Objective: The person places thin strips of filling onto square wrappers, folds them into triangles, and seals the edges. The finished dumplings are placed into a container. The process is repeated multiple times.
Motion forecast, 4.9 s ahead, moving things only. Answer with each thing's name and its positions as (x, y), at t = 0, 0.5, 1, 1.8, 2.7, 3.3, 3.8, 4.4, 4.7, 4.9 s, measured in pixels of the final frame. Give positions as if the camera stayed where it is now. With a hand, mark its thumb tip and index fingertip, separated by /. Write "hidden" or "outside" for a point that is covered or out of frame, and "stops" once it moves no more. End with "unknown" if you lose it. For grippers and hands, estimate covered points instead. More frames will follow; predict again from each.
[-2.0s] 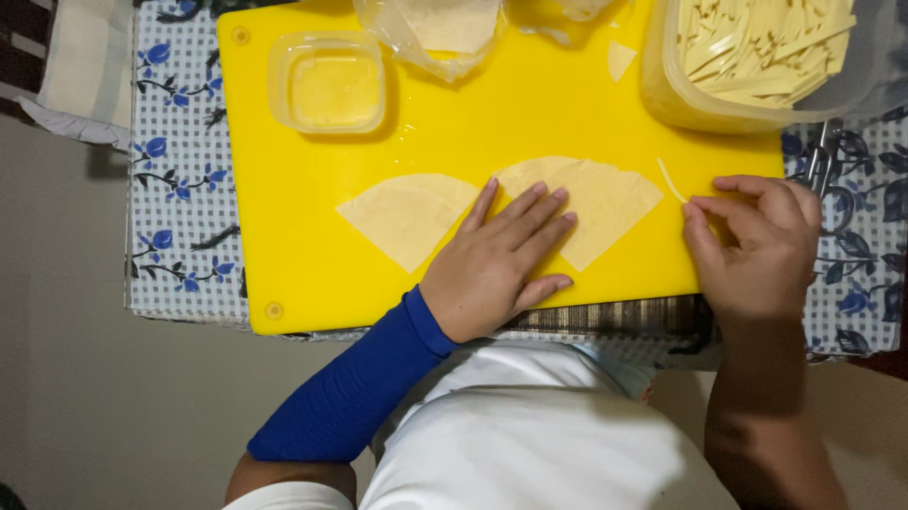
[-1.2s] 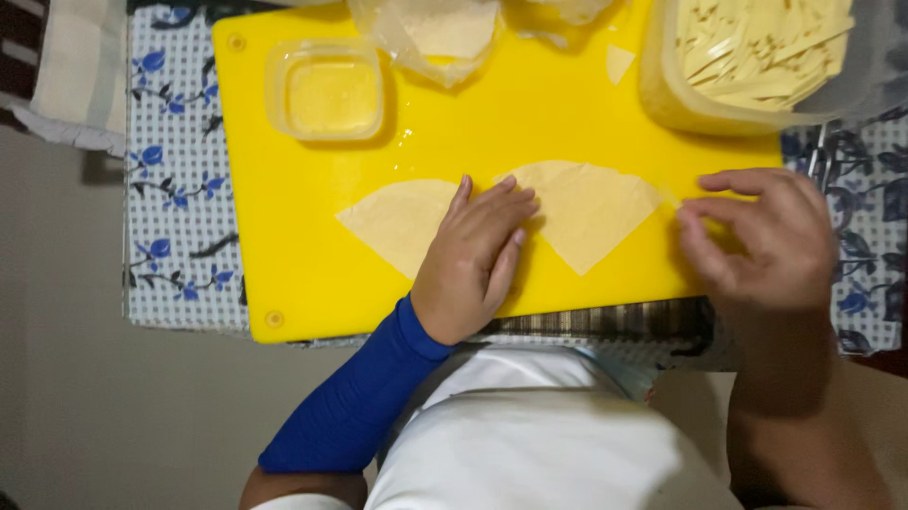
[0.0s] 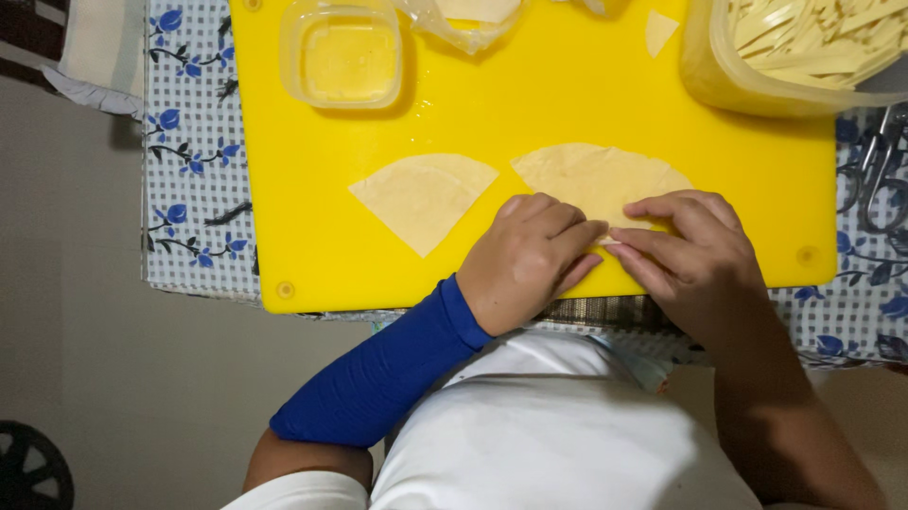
left hand: (593, 260)/(598, 233) (578, 263)/(590, 245) (578, 267)/(595, 245) (599, 246)/(594, 234) (596, 245)/(594, 235) (594, 246)/(593, 236) (592, 245)/(600, 211) (623, 297)/(614, 222) (643, 307)/(620, 210) (648, 309)/(622, 204)
right hand: (615, 251)/(621, 234) (624, 248)/(631, 235) (619, 251)/(628, 232) (616, 254)/(619, 234) (616, 253)/(620, 230) (613, 249)/(617, 227) (611, 244)/(621, 228) (640, 241)/(650, 214) (679, 242)/(692, 211) (682, 243)/(694, 211)

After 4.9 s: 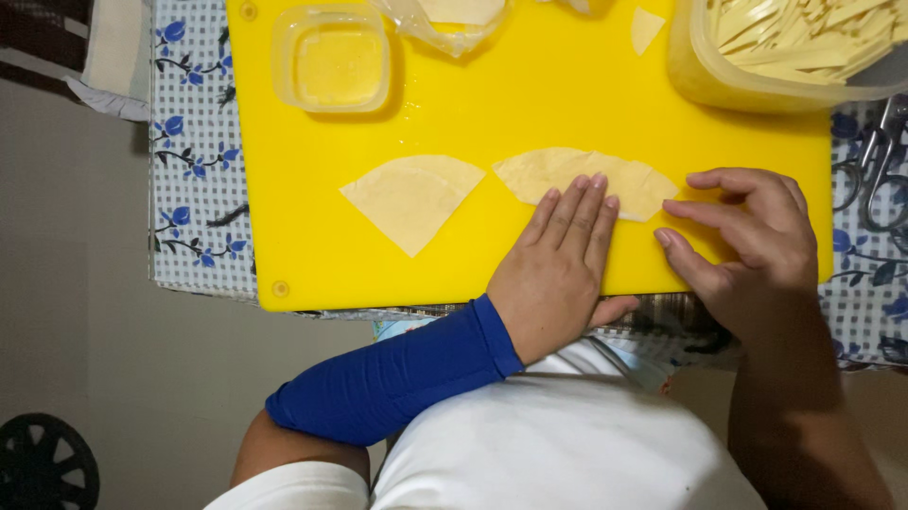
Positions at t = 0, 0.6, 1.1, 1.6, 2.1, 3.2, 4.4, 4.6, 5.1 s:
larger fan-shaped wrapper: (586, 176) (587, 176) (582, 170) (577, 175) (553, 201) hidden (558, 210) stops
left hand: (633, 304)/(606, 199) (653, 298)/(618, 170) (658, 278)/(621, 146) (637, 284)/(618, 140) (557, 296)/(560, 229) (570, 317)/(577, 237) (567, 307)/(555, 222) stops
right hand: (667, 236)/(676, 204) (662, 223)/(668, 193) (634, 214)/(635, 190) (613, 220)/(617, 201) (574, 252)/(580, 238) (347, 144)/(344, 64) (610, 348)/(599, 249) (621, 336)/(602, 233) (555, 269)/(546, 152)

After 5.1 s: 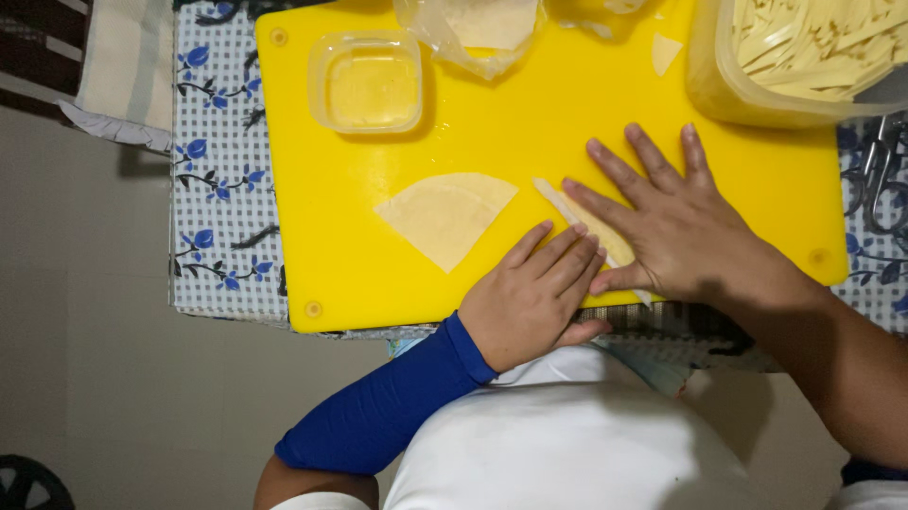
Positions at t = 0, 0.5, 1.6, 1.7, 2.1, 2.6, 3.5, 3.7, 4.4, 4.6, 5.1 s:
larger fan-shaped wrapper: (596, 235) (603, 233) (621, 219) (629, 217) (642, 204) (647, 207) (647, 196) (652, 204) (668, 210) (677, 221) (625, 221)
left hand: (606, 329)/(597, 253) (609, 327)/(605, 243) (645, 344)/(659, 208) (653, 338)/(670, 202) (681, 318)/(699, 181) (696, 299)/(711, 171) (702, 281)/(722, 144) (673, 228)/(705, 115) (637, 203)/(643, 192) (655, 232)/(658, 220) (622, 230)/(663, 160)
right hand: (589, 295)/(576, 181) (645, 320)/(658, 203) (710, 284)/(720, 185) (714, 285)/(722, 185) (737, 285)/(742, 190) (711, 244)/(724, 219) (711, 231)/(729, 205) (717, 232)/(733, 206) (695, 241)/(715, 196) (667, 242)/(679, 199) (640, 236)/(641, 216)

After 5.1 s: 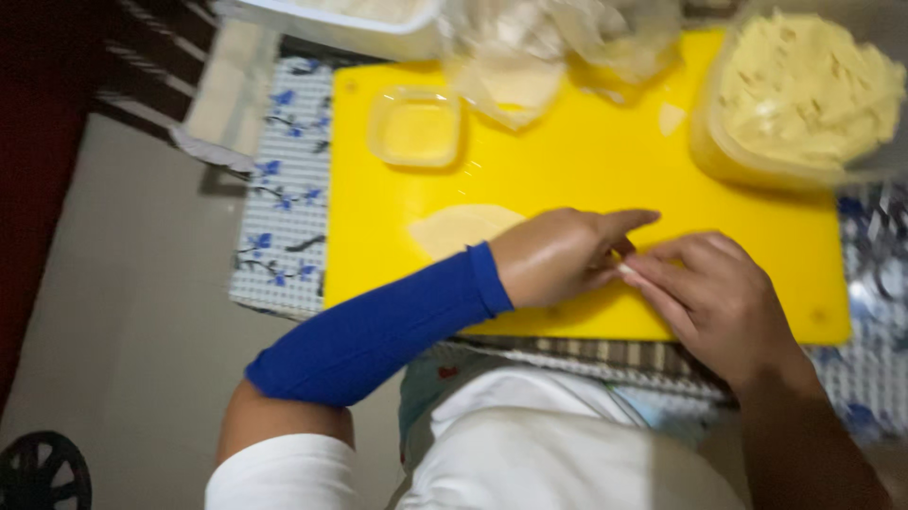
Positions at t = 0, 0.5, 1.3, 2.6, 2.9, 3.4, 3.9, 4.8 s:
larger fan-shaped wrapper: (621, 265) (501, 100) hidden hidden hidden hidden hidden hidden
smaller fan-shaped wrapper: (467, 232) (467, 232) (467, 232) (467, 232) (467, 232) (576, 239) (639, 231) (628, 234)
left hand: (619, 273)/(656, 215) (504, 123)/(521, 87) outside unknown
right hand: (634, 280)/(635, 262) (693, 267)/(715, 236) (719, 280)/(746, 259) (725, 305)/(745, 286) (719, 288)/(730, 273) (900, 207)/outside (790, 130)/(811, 88) (761, 125)/(772, 78)

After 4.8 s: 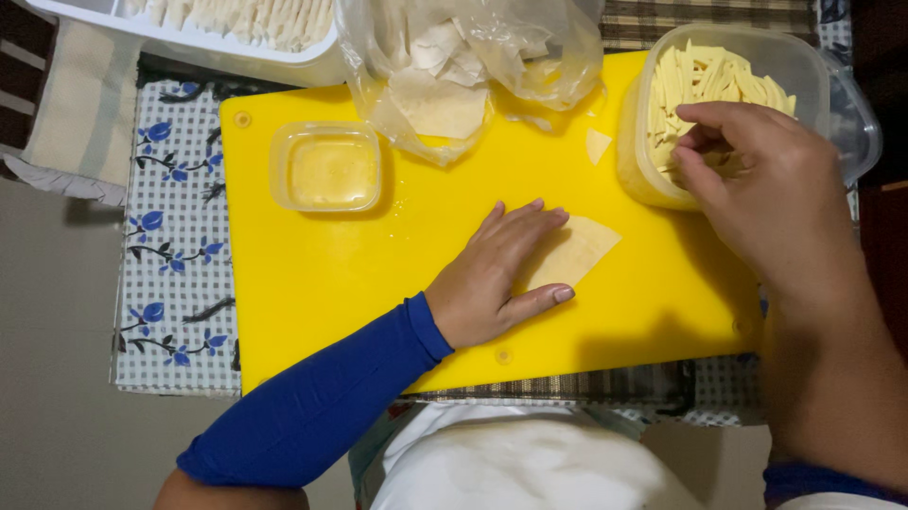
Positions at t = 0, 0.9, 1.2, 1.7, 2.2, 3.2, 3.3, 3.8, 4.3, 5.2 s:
thin cheese strip: hidden hidden (764, 117) (754, 93) (685, 162) (564, 282) (564, 283) hidden hidden hidden
left hand: (565, 296)/(559, 218) (708, 160)/(699, 120) (731, 137)/(717, 129) (740, 106)/(731, 90) (710, 100)/(692, 73) (540, 295)/(549, 280) (542, 299)/(550, 283) (549, 291)/(544, 282) (549, 296)/(543, 289) (539, 306)/(547, 295)
right hand: (681, 153)/(690, 109) (769, 129)/(800, 76) (803, 107)/(843, 61) (787, 91)/(836, 53) (830, 102)/(893, 60) (584, 289)/(591, 269) (583, 289)/(590, 270) (566, 296)/(565, 270) (569, 293)/(569, 275) (568, 301)/(572, 282)

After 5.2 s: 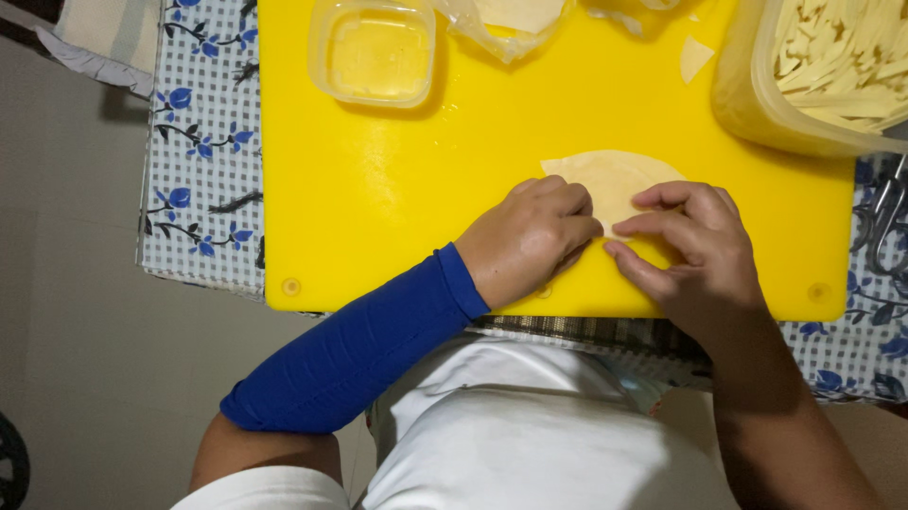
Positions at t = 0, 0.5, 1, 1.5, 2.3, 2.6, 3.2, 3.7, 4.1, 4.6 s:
left hand: (580, 251)/(592, 240) (599, 238)/(591, 230) (594, 239)/(589, 231) (590, 247)/(591, 231) (593, 292)/(610, 232) (597, 297)/(599, 231) (622, 304)/(607, 208) (641, 313)/(620, 180) (645, 310)/(625, 174) (652, 310)/(640, 171)
right hand: (614, 249)/(623, 229) (612, 245)/(617, 225) (613, 239)/(617, 224) (616, 244)/(618, 226) (610, 244)/(618, 218) (639, 236)/(646, 213) (679, 238)/(693, 215) (671, 241)/(686, 214) (652, 239)/(659, 218) (640, 237)/(647, 219)

